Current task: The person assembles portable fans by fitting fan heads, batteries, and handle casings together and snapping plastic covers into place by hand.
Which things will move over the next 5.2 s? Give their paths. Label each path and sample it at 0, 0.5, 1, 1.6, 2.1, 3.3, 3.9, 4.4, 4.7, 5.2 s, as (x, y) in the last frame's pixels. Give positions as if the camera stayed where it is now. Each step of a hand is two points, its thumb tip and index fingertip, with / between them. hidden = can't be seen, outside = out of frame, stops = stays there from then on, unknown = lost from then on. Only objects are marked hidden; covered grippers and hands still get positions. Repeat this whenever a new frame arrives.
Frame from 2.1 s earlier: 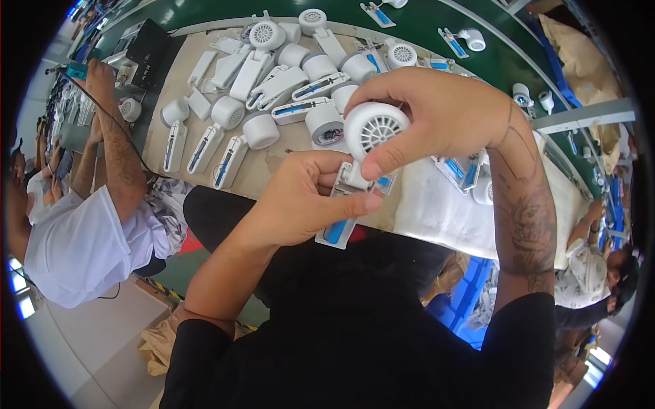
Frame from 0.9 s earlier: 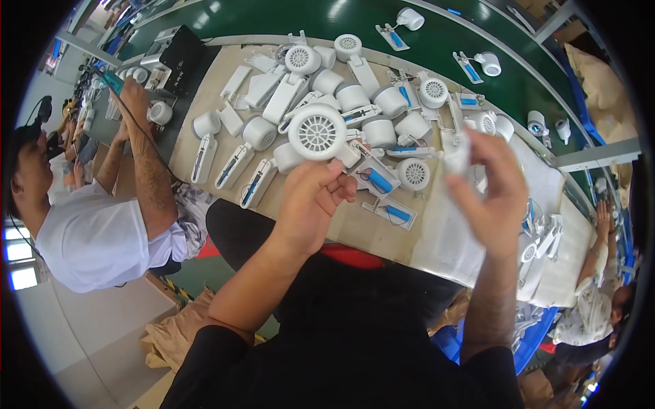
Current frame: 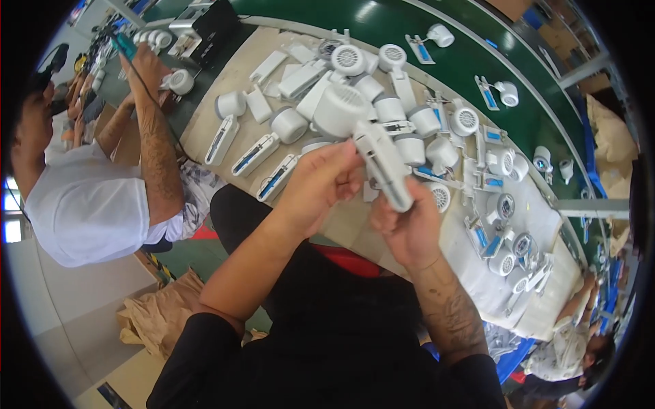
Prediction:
white fan with battery handle: (356, 133) (332, 88) (242, 38) (233, 48) (184, 82) stops
white fan with battery handle: (499, 93) (499, 93) (422, 38) (455, 44) (475, 168) (447, 189) (392, 130) (375, 144) (333, 164) (372, 138)
white plastic handle cover: (385, 169) (365, 136) (234, 51) hidden hidden hidden hidden hidden hidden hidden
white plastic handle cover: hidden hidden hidden hidden hidden hidden hidden (481, 182) (471, 180) (487, 208)
left hand: (349, 149)/(371, 155) (342, 102)/(358, 101) (243, 59)/(233, 54) (255, 41)/(248, 38) (414, 135)/(471, 184) (447, 247)/(451, 224) (406, 134)/(423, 133) (374, 148)/(388, 142) (330, 168)/(335, 156) (367, 145)/(379, 146)
right hand: (411, 177)/(388, 205) (373, 159)/(362, 155) (437, 39)/(420, 16) (447, 51)/(455, 26) (491, 184)/(492, 117) (466, 220)/(449, 159) (421, 184)/(440, 185) (426, 214)/(435, 212) (466, 196)/(475, 194) (495, 222)/(497, 219)

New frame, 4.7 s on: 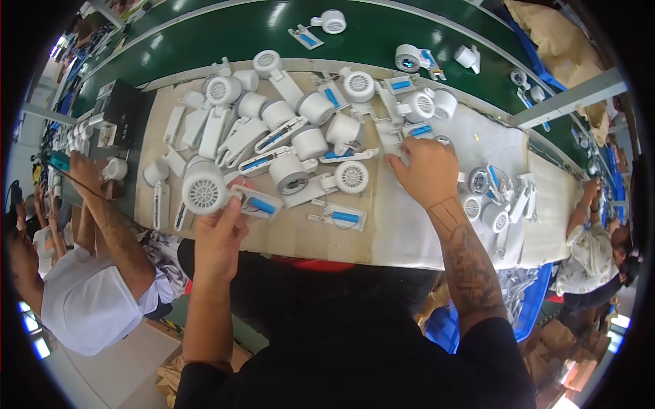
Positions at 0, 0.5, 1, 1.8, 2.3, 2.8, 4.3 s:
white fan with battery handle: (223, 195) (243, 159) (279, 150) (295, 157) (244, 145) (117, 161) (154, 167)
white fan with battery handle: (321, 27) (321, 27) (321, 27) (321, 27) (321, 27) (277, 25) (333, 131)
white plastic handle cover: (391, 141) (403, 167) (359, 202) (328, 190) (278, 176) (114, 175) (153, 188)
left hand: (235, 196)/(242, 181) (247, 164)/(265, 157) (274, 159)/(306, 151) (325, 189)/(332, 169) (244, 162)/(268, 143) (136, 175)/(131, 177) (314, 175)/(329, 158)
right hand: (396, 158)/(406, 152) (425, 175)/(428, 171) (343, 175)/(365, 167) (327, 143)/(338, 149) (288, 185)/(309, 184) (289, 23)/(291, 5) (340, 142)/(328, 60)

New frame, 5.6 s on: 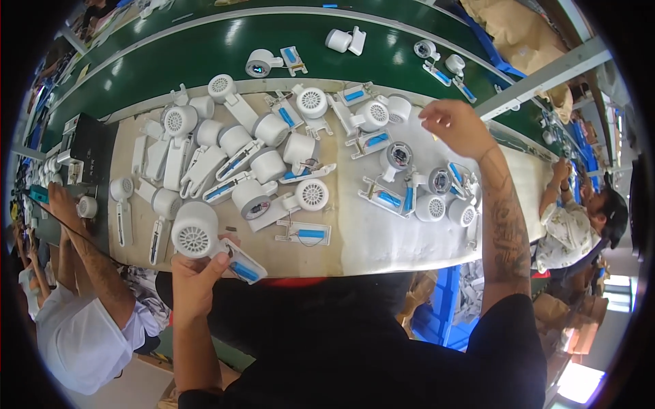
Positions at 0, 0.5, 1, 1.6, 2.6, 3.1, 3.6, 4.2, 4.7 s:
white fan with battery handle: (210, 241) (245, 230) (239, 182) (232, 172) (188, 140) (200, 141) (185, 145) (178, 149) (170, 150)
white plastic handle cover: hidden hidden (307, 201) (276, 201) (236, 123) (250, 126) (233, 149) (223, 129) (214, 123)
left hand: (225, 254)/(224, 234) (254, 244)/(263, 229) (238, 202)/(257, 192) (236, 182)/(260, 178) (187, 125)/(218, 127) (200, 129)/(232, 141) (189, 141)/(220, 146) (183, 141)/(216, 130) (166, 138)/(206, 130)
right hand: (425, 124)/(422, 117) (335, 134)/(332, 128) (316, 215)/(304, 171) (282, 195)/(300, 168) (248, 152)/(233, 141) (248, 159)/(256, 156) (250, 169)/(260, 132) (221, 157)/(221, 155) (220, 153)/(215, 149)

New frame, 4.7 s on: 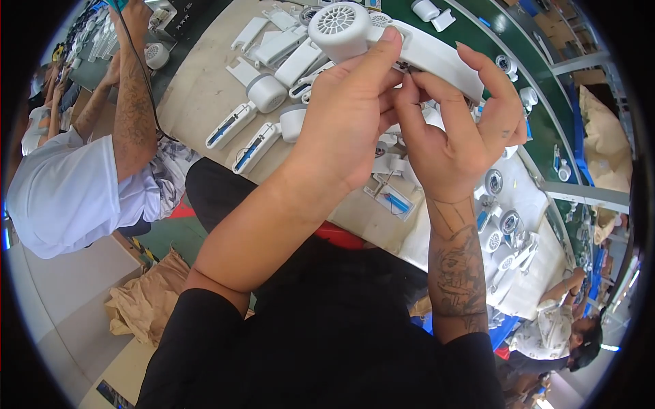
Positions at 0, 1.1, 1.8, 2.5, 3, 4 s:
white fan with battery handle: (364, 43) (376, 38) (360, 43) (375, 41) (389, 63) (227, 112)
white plastic handle cover: (440, 61) (449, 45) (434, 56) (446, 64) (509, 90) outside
left hand: (388, 31)/(419, 57) (387, 23)/(411, 45) (371, 29)/(392, 50) (390, 28)/(410, 56) (371, 29)/(393, 59) (236, 121)/(241, 114)
right hand: (412, 86)/(420, 80) (467, 88)/(481, 88) (454, 85)/(468, 85) (447, 89)/(506, 46) (521, 102)/(493, 75) (344, 4)/(358, 20)

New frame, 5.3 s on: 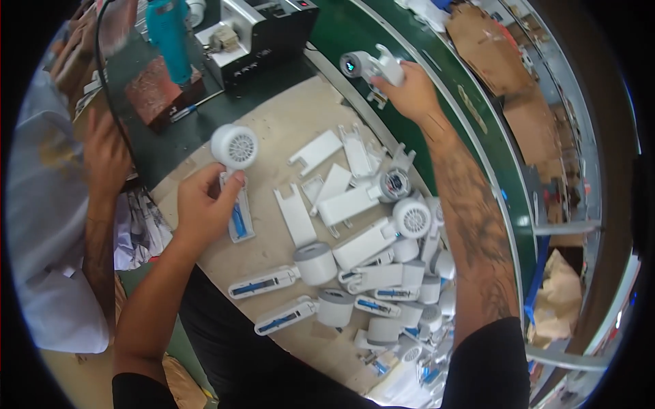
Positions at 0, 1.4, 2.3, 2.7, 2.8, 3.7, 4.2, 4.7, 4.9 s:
white fan with battery handle: (235, 172) (248, 156) (221, 163) (222, 158) (218, 153) (215, 138) (204, 142) (198, 130) (204, 125)
white plastic handle cover: (389, 66) (493, 177) (463, 166) (463, 191) (465, 185) (433, 345) (509, 262) (487, 328) (472, 355)
white fan with lit display: (358, 69) (453, 321) stops
pair of white fans with batteries: hidden (485, 202) (471, 208) (479, 223) (477, 220) (437, 368) (451, 351) stops
white fan with battery handle: (510, 308) (510, 308) (510, 308) (510, 308) (510, 308) (510, 308) (501, 267) (501, 322) (497, 357)
left hand: (240, 175)/(235, 177) (243, 168)/(235, 170) (224, 164)/(222, 163) (224, 158)/(222, 157) (220, 154)/(219, 154) (218, 139)/(217, 138) (207, 140)/(204, 147) (203, 133)/(198, 140) (209, 130)/(202, 137)
right hand: (377, 83)/(393, 75) (481, 191)/(490, 183) (463, 179)/(473, 177) (465, 203)/(474, 201) (462, 205)/(470, 202) (439, 351)/(447, 347) (503, 267)/(504, 270) (481, 330)/(485, 329) (468, 358)/(473, 357)

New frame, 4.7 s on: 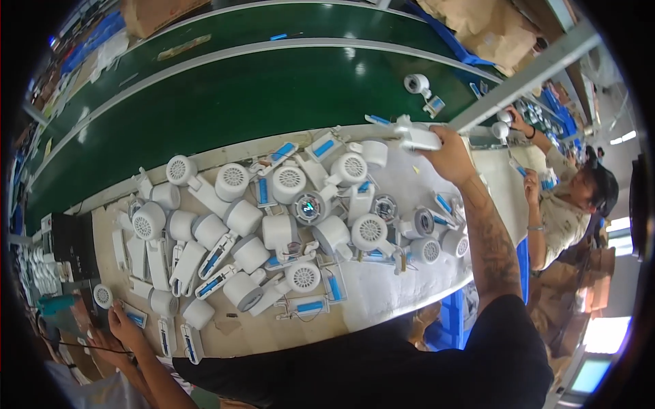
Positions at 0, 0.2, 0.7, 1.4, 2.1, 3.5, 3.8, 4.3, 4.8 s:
white fan with battery handle: (114, 305) (111, 301) (109, 298) (112, 297) (110, 295) (111, 297) (112, 299) (88, 316) (260, 322)
white plastic handle cover: (420, 138) (443, 177) (503, 176) hidden hidden hidden hidden hidden hidden
white fan with battery handle: (401, 127) (451, 171) (512, 200) stops
white plastic handle cover: hidden hidden (428, 154) (421, 146) (481, 142) (464, 138) (459, 136) (467, 131) (455, 263)
left hand: (114, 304)/(121, 306) (113, 300)/(119, 303) (111, 296)/(115, 299) (113, 296)/(118, 299) (111, 294)/(116, 298) (113, 298)/(116, 297) (114, 302)/(116, 301) (90, 316)/(97, 307) (261, 335)/(259, 313)
right hand: (414, 148)/(421, 140) (442, 185)/(448, 178) (487, 182)/(480, 175) (425, 159)/(433, 154) (473, 150)/(475, 150) (462, 149)/(467, 145) (461, 150)/(466, 143) (462, 144)/(469, 143) (450, 277)/(455, 255)

